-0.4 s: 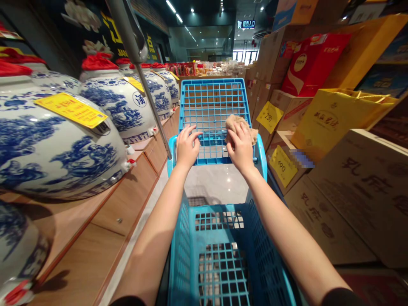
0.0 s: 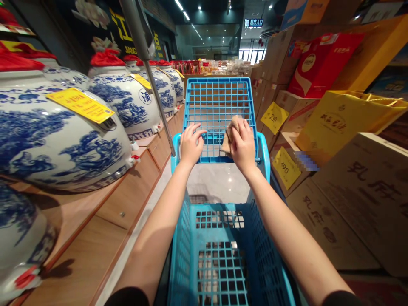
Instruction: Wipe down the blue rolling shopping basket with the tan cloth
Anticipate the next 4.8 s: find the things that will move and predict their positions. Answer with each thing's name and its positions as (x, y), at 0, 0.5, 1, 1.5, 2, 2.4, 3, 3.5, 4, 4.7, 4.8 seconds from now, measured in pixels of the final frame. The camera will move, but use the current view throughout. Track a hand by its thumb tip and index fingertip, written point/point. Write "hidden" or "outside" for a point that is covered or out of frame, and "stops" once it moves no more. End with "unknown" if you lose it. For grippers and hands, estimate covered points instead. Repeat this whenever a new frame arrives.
tan cloth: (232, 133) (228, 135) (224, 136) (226, 137) (235, 138) (237, 139) (242, 144) (229, 152) (210, 156) (209, 158) (213, 159)
left hand: (199, 137)/(207, 134) (199, 138)/(208, 134) (199, 138)/(207, 135) (200, 138)/(207, 134) (200, 138)/(208, 134) (200, 138)/(208, 134) (200, 138)/(207, 134) (200, 138)/(207, 134) (195, 130)/(202, 128) (171, 123)/(196, 127) (172, 124)/(196, 128)
right hand: (231, 141)/(223, 130) (222, 147)/(220, 131) (226, 146)/(216, 134) (229, 147)/(218, 135) (239, 144)/(227, 136) (240, 143)/(228, 136) (242, 143)/(233, 146) (232, 151)/(224, 156) (209, 157)/(200, 158) (198, 166)/(188, 166) (199, 165)/(187, 163)

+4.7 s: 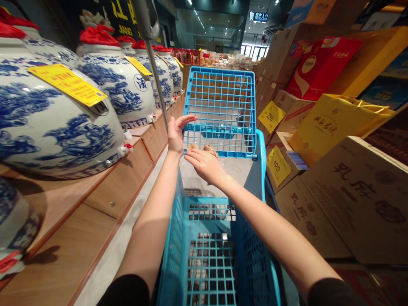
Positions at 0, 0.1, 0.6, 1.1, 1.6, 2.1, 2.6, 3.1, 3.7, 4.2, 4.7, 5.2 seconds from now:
tan cloth: (205, 151) (209, 152) (198, 160) (200, 158) (194, 110) (184, 146) (177, 154) (179, 148) (180, 142) (181, 146) (188, 142) (182, 134)
left hand: (169, 112)/(194, 118) (170, 113)/(194, 120) (169, 114)/(194, 118) (176, 115)/(193, 120) (153, 130)/(171, 124) (159, 131)/(167, 127) (163, 141)/(168, 140) (166, 141)/(169, 138) stops
right hand: (194, 158)/(184, 158) (195, 157)/(183, 155) (200, 159)/(193, 161) (206, 157)/(194, 158) (205, 123)/(191, 111) (194, 143)/(179, 143) (186, 153)/(177, 160) (193, 148)/(177, 155) (192, 145)/(177, 147) (191, 148)/(180, 152) (194, 142)/(187, 146) (190, 138)/(179, 137)

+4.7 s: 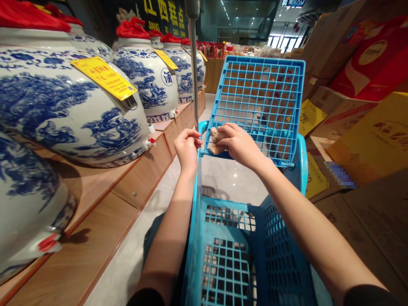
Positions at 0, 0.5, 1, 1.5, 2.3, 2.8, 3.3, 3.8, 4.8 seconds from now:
tan cloth: (215, 143) (211, 134) (207, 134) (215, 131) (230, 151) (219, 153) (230, 151) (230, 152) (255, 154)
left hand: (195, 142)/(199, 138) (195, 142)/(199, 138) (195, 141)/(198, 137) (195, 141)/(199, 137) (195, 142)/(199, 137) (202, 142)/(213, 141) (207, 144)/(218, 143) (209, 145)/(221, 145) (245, 153)/(249, 146)
right hand: (222, 143)/(214, 147) (218, 139)/(207, 136) (216, 141)/(204, 140) (225, 141)/(212, 142) (225, 163)/(216, 167) (231, 161)/(218, 163) (239, 156)/(228, 160) (238, 153)/(227, 158) (282, 133)/(285, 116)

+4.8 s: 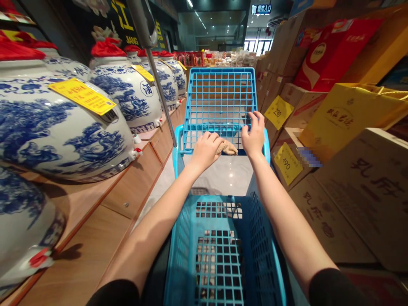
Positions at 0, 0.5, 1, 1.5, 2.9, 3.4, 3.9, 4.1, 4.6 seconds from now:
tan cloth: (228, 149) (226, 162) (229, 155) (231, 154) (240, 157) (242, 141) (242, 150) (241, 157) (249, 169)
left hand: (218, 149)/(222, 142) (217, 154)/(216, 153) (224, 157)/(222, 156) (224, 158)/(222, 156) (230, 158)/(235, 153) (243, 144)/(245, 135) (233, 152)/(244, 151) (233, 158)/(242, 161) (241, 164)/(252, 167)
right hand: (247, 127)/(247, 113) (251, 131)/(249, 118) (253, 131)/(251, 119) (254, 131)/(251, 119) (259, 151)/(251, 139) (258, 155)/(249, 137) (259, 157)/(250, 139) stops

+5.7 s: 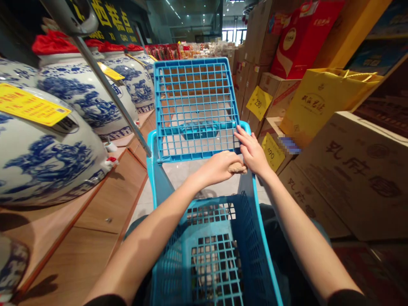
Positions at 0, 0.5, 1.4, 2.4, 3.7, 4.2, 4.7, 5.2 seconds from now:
tan cloth: (237, 167) (235, 142) (240, 190) (227, 123) (202, 114) (217, 122) (216, 121) (189, 103)
left hand: (232, 165)/(241, 166) (234, 144)/(239, 141) (239, 192)/(238, 195) (218, 124)/(227, 123) (197, 113)/(207, 111) (209, 121)/(219, 118) (210, 121)/(218, 118) (188, 109)/(195, 104)
right hand: (241, 146)/(229, 133) (241, 143)/(237, 125) (239, 144)/(233, 129) (235, 151)/(232, 134) (236, 154)/(229, 141) stops

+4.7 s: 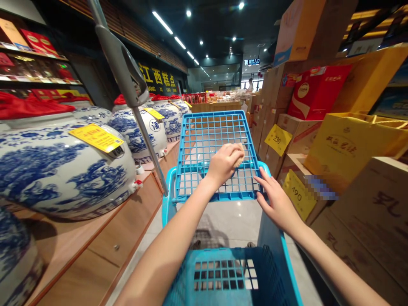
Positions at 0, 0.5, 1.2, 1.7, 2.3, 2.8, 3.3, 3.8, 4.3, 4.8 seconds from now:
tan cloth: (238, 157) (216, 141) (254, 170) (256, 179) (262, 189) (265, 188) (245, 157) (267, 189) (258, 181) (254, 178)
left hand: (232, 157)/(241, 155) (214, 145)/(221, 141) (249, 169)/(258, 170) (251, 179)/(259, 183) (256, 184)/(262, 190) (259, 186)/(262, 188) (248, 165)/(251, 164) (259, 181)/(260, 185) (254, 179)/(259, 184) (248, 177)/(251, 181)
right hand: (258, 192)/(250, 178) (259, 192)/(251, 177) (261, 192)/(276, 162) (263, 192)/(274, 162) (264, 194)/(270, 162) (264, 193)/(271, 161) (265, 194)/(270, 162) (263, 193)/(270, 162) (263, 194)/(266, 163) (263, 193)/(260, 165)

